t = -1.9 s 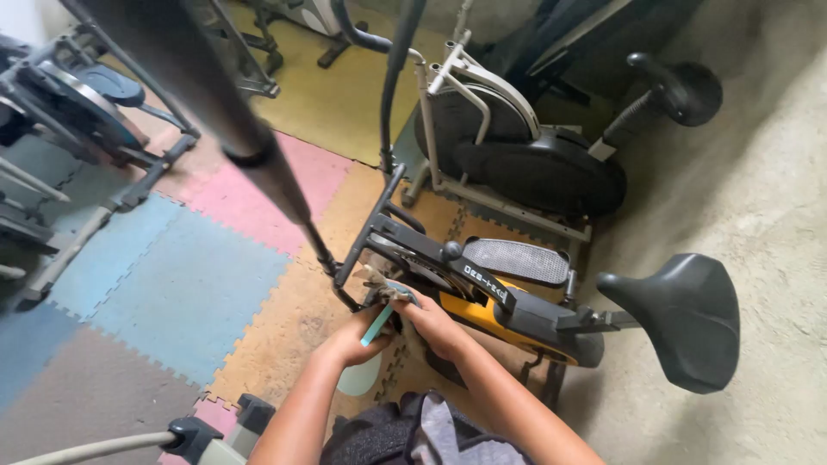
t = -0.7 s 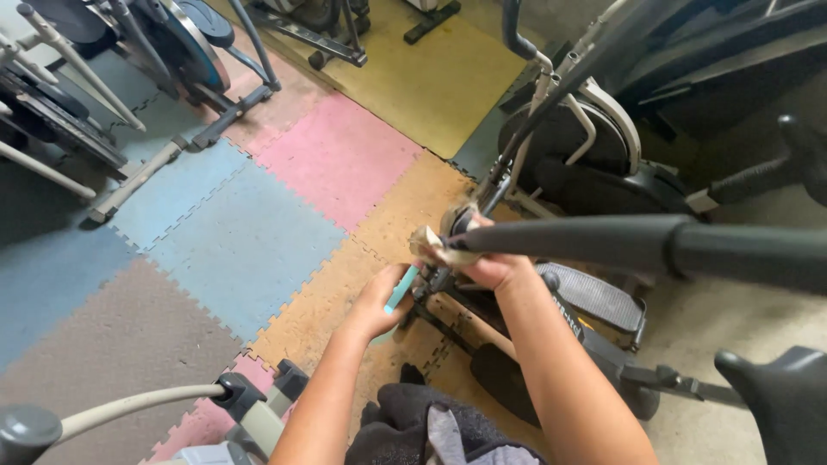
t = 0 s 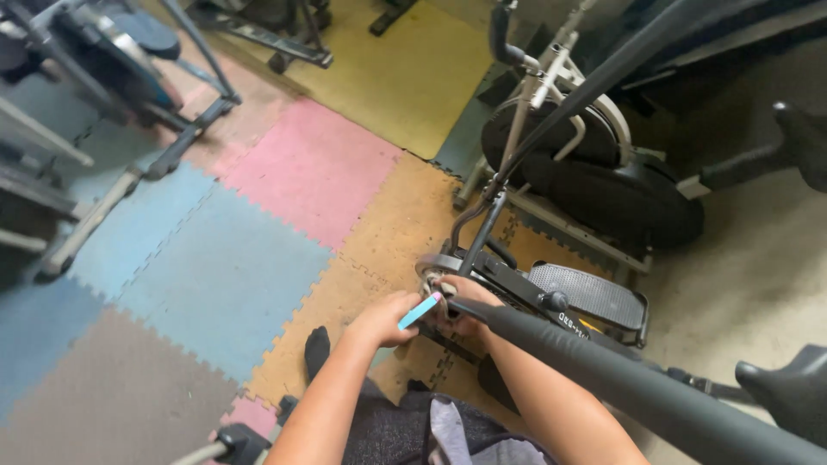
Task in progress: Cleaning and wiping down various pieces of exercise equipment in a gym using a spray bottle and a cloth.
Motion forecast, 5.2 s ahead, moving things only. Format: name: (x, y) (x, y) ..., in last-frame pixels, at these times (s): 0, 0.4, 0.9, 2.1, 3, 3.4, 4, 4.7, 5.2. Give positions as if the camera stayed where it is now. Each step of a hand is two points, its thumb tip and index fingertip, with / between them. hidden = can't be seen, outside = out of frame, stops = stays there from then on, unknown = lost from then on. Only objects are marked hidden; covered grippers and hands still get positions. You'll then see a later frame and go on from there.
light blue spray bottle with pink nozzle: (407, 324) (373, 291) (354, 273) (357, 246) (347, 205) (354, 180) (403, 181) (417, 191) (425, 199)
blue-grey and beige cleaning cloth: (439, 294) (430, 318) (411, 293) (398, 299) (364, 244) (405, 243) (452, 271) (463, 272) (430, 263)
left hand: (414, 331)/(420, 308) (383, 313)/(408, 298) (354, 283)/(386, 278) (354, 263)/(382, 270) (339, 218)/(353, 226) (350, 192)/(370, 201) (394, 198)/(416, 207) (409, 202)/(428, 215) (420, 208)/(440, 222)
right hand: (437, 278)/(435, 289) (433, 298)/(427, 304) (406, 292)/(399, 292) (421, 300)/(415, 287) (372, 257)/(374, 248) (431, 263)/(429, 258) (435, 248)/(453, 256) (432, 261)/(464, 265) (400, 250)/(437, 257)

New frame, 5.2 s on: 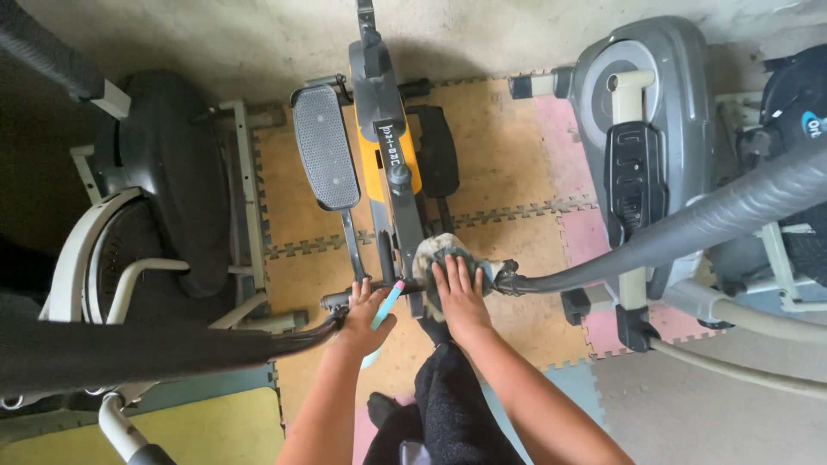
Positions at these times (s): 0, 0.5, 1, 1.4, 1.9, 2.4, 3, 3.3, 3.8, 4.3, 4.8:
light blue spray bottle with pink nozzle: (377, 323) (371, 326) (376, 316) (373, 316) (376, 318) (378, 315) (383, 319) (388, 325) (394, 309) (390, 307) (396, 337)
blue-grey and beige cleaning cloth: (447, 265) (436, 264) (452, 261) (459, 262) (440, 276) (447, 280) (431, 245) (433, 255) (434, 250) (434, 245) (442, 260)
left hand: (392, 319)/(388, 289) (394, 327)/(393, 295) (394, 319)/(389, 288) (389, 321)/(386, 290) (393, 322)/(393, 295) (392, 319)/(389, 286) (401, 318)/(396, 291) (404, 330)/(400, 295) (402, 312)/(393, 280) (397, 306)/(383, 280) (406, 338)/(399, 306)
right hand: (455, 303)/(438, 263) (441, 294)/(450, 254) (449, 287)/(445, 252) (465, 273)/(462, 256) (459, 297)/(460, 280) (463, 291)/(458, 265) (435, 250)/(446, 240) (430, 246)/(431, 253) (422, 240)/(425, 245) (425, 234)/(424, 229) (450, 261)/(437, 245)

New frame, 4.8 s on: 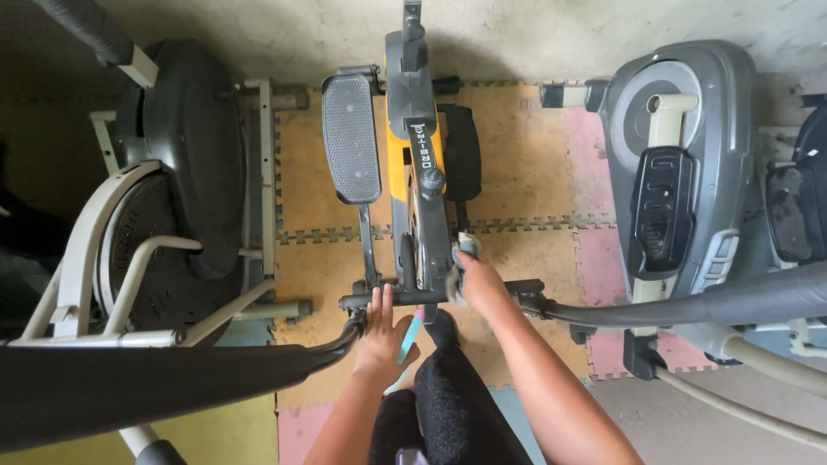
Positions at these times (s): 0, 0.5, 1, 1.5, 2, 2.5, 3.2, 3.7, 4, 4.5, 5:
light blue spray bottle with pink nozzle: (406, 346) (402, 349) (407, 349) (408, 355) (387, 371) (392, 387) (404, 380) (331, 405) (303, 464) (361, 450) (381, 378)
blue-grey and beige cleaning cloth: (461, 267) (409, 265) (397, 274) (390, 261) (430, 292) (383, 295) (380, 304) (397, 281) (349, 315) hidden hidden
left hand: (416, 348)/(412, 313) (414, 353)/(408, 317) (417, 346)/(406, 314) (420, 351)/(410, 319) (401, 365)/(395, 334) (408, 381)/(403, 349) (417, 377)/(415, 342) (333, 392)/(325, 341) (309, 437)/(301, 395) (389, 427)/(410, 393) (412, 342)/(414, 320)
right hand: (469, 270)/(457, 252) (389, 279)/(397, 267) (384, 262)/(400, 258) (392, 283)/(385, 240) (426, 296)/(409, 277) (408, 308)/(382, 277) (403, 296)/(393, 286) (389, 333)/(393, 271) (316, 359)/(322, 291) (358, 330)/(343, 311) (395, 347)/(356, 310)

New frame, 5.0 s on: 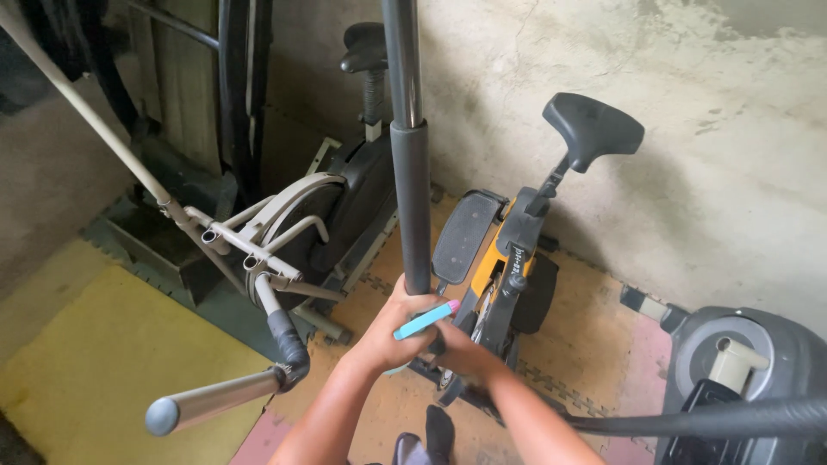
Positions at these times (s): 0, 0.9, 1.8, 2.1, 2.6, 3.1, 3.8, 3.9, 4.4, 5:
light blue spray bottle with pink nozzle: (415, 331) (398, 327) (407, 336) (395, 340) (400, 332) (380, 330) (406, 284) (401, 282) (389, 287) (389, 306)
blue-grey and beige cleaning cloth: hidden (394, 242) outside outside (378, 83) (376, 128) outside outside outside (392, 59)
left hand: (443, 321)/(451, 308) (423, 317)/(429, 299) (427, 326)/(444, 303) (410, 332)/(426, 309) (414, 322)/(435, 307) (447, 264)/(433, 209) (422, 269)/(430, 254) (419, 272)/(430, 254) (411, 275)/(420, 256) (434, 274)/(449, 242)
right hand: (420, 355)/(410, 315) (376, 252)/(412, 212) (396, 28)/outside outside (344, 98)/(376, 73) (380, 171)/(423, 91) outside outside outside (376, 81)/(420, 59)

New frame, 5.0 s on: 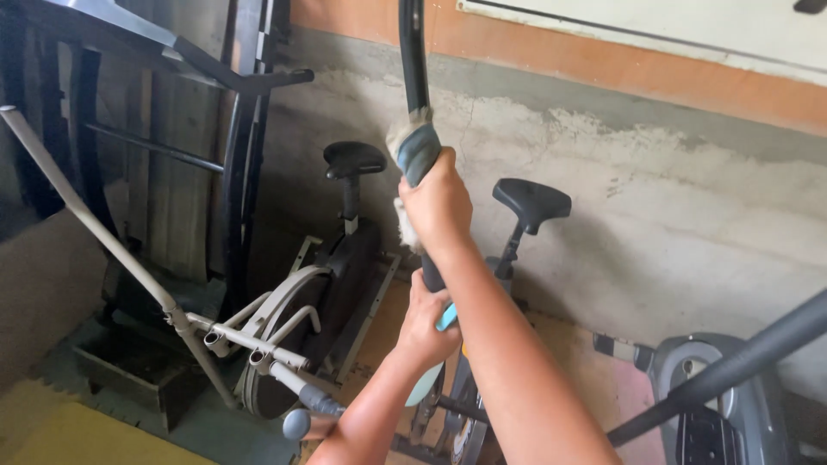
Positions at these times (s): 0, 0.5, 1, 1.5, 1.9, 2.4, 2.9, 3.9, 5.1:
light blue spray bottle with pink nozzle: (433, 355) (440, 341) (407, 409) (402, 391) (445, 393) (450, 384) (449, 386) (437, 418) outside
blue-grey and beige cleaning cloth: (413, 161) (426, 238) (415, 278) (430, 380) (470, 422) hidden hidden outside outside
white elliptical handlebar with black taped bend: (328, 408) (328, 408) (328, 408) (328, 408) (328, 408) (328, 408) (328, 408) (328, 408) (323, 454)
left hand: (466, 320)/(474, 291) (456, 311)/(468, 287) (424, 402)/(437, 379) (407, 382)/(416, 350) (458, 392)/(470, 366) (458, 387)/(471, 359) (455, 392)/(469, 364) (446, 411)/(455, 388) outside
right hand: (403, 177)/(433, 160) (420, 251)/(413, 235) (410, 284)/(401, 266) (420, 382)/(429, 357) (441, 399)/(441, 365) (421, 398)/(423, 377) (427, 410)/(425, 394) outside/(489, 444) outside

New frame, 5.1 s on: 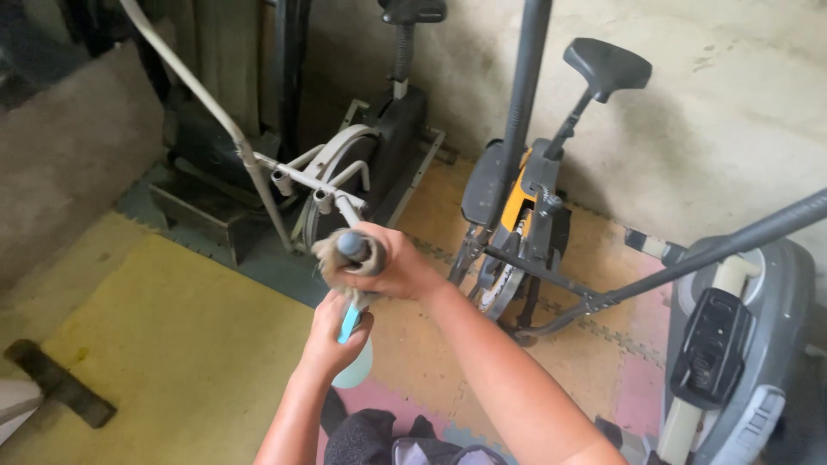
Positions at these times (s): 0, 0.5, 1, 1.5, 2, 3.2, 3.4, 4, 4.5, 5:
light blue spray bottle with pink nozzle: (351, 346) (285, 282) (297, 231) (311, 234) (314, 233) (324, 214) (331, 213) (338, 223) (335, 233) (312, 233)
blue-grey and beige cleaning cloth: (349, 262) (431, 152) (411, 140) (385, 172) (398, 185) (372, 116) (363, 103) (384, 141) (405, 196) (345, 175)
white elliptical handlebar with black taped bend: (353, 251) (416, 188) (380, 170) (369, 182) (386, 201) (360, 164) (368, 168) (381, 180) (398, 201) (409, 193)
left hand: (365, 317)/(361, 305) (301, 267)/(307, 250) (316, 226)/(316, 203) (328, 234)/(337, 206) (329, 234)/(341, 218) (341, 218)/(355, 210) (347, 217)/(361, 210) (355, 225)/(366, 220) (354, 233)/(363, 224) (325, 235)/(337, 220)
right hand: (339, 281)/(341, 245) (417, 142)/(430, 134) (400, 132)/(431, 126) (370, 181)/(383, 171) (385, 183)/(398, 179) (348, 113)/(411, 95) (363, 119)/(373, 103) (352, 137)/(380, 121) (387, 206)/(429, 193) (354, 189)/(349, 155)

